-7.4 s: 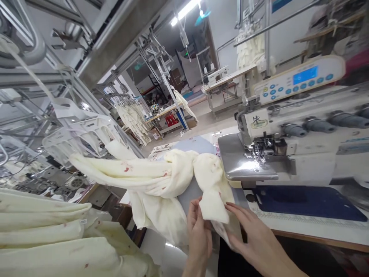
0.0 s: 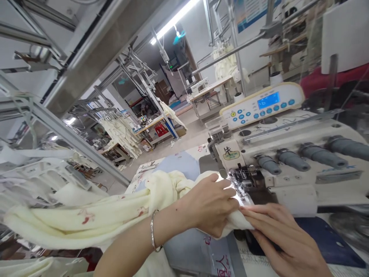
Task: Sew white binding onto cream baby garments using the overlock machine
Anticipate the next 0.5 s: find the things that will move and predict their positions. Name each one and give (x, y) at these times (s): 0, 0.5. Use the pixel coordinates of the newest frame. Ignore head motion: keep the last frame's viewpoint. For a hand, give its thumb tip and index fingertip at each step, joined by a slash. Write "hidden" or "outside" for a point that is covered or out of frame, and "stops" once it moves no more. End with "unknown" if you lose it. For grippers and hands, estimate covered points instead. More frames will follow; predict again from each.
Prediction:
left hand: (228, 218)/(229, 211) (215, 208)/(224, 211)
right hand: (256, 226)/(244, 220) (245, 234)/(237, 209)

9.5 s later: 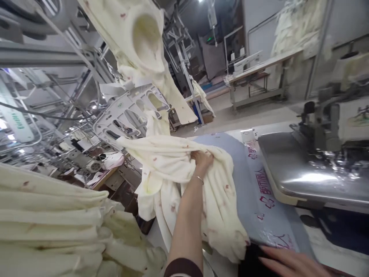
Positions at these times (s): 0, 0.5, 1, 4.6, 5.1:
cream printed baby garment: (187, 173) (187, 172) (184, 178) (228, 168) (211, 175)
left hand: (211, 156)/(205, 152) (195, 158)/(195, 152) (222, 202)/(223, 195) outside outside

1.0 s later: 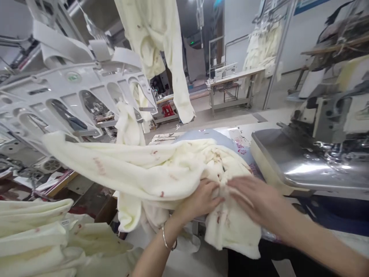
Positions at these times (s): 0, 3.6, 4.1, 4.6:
cream printed baby garment: (182, 173) (268, 157) (246, 166) (239, 158)
left hand: (224, 197)/(223, 189) outside outside outside

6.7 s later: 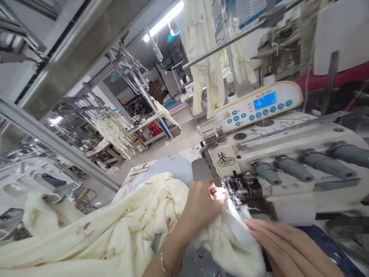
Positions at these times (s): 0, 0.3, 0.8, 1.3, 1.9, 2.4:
cream printed baby garment: (138, 223) (143, 219) (140, 216) (114, 232) (125, 235) (130, 224)
white binding strip: (238, 225) (237, 223) (235, 209) (231, 212) (249, 233) (242, 222)
left hand: (221, 196)/(212, 201) (220, 190)/(211, 194) (222, 185)/(214, 187) (197, 218)/(206, 221) (216, 234)/(245, 242) (222, 205)/(224, 207)
right hand: (268, 247)/(250, 230) (264, 242)/(246, 229) (260, 233)/(245, 223) (262, 233)/(245, 220) outside/(244, 262) outside/(243, 249)

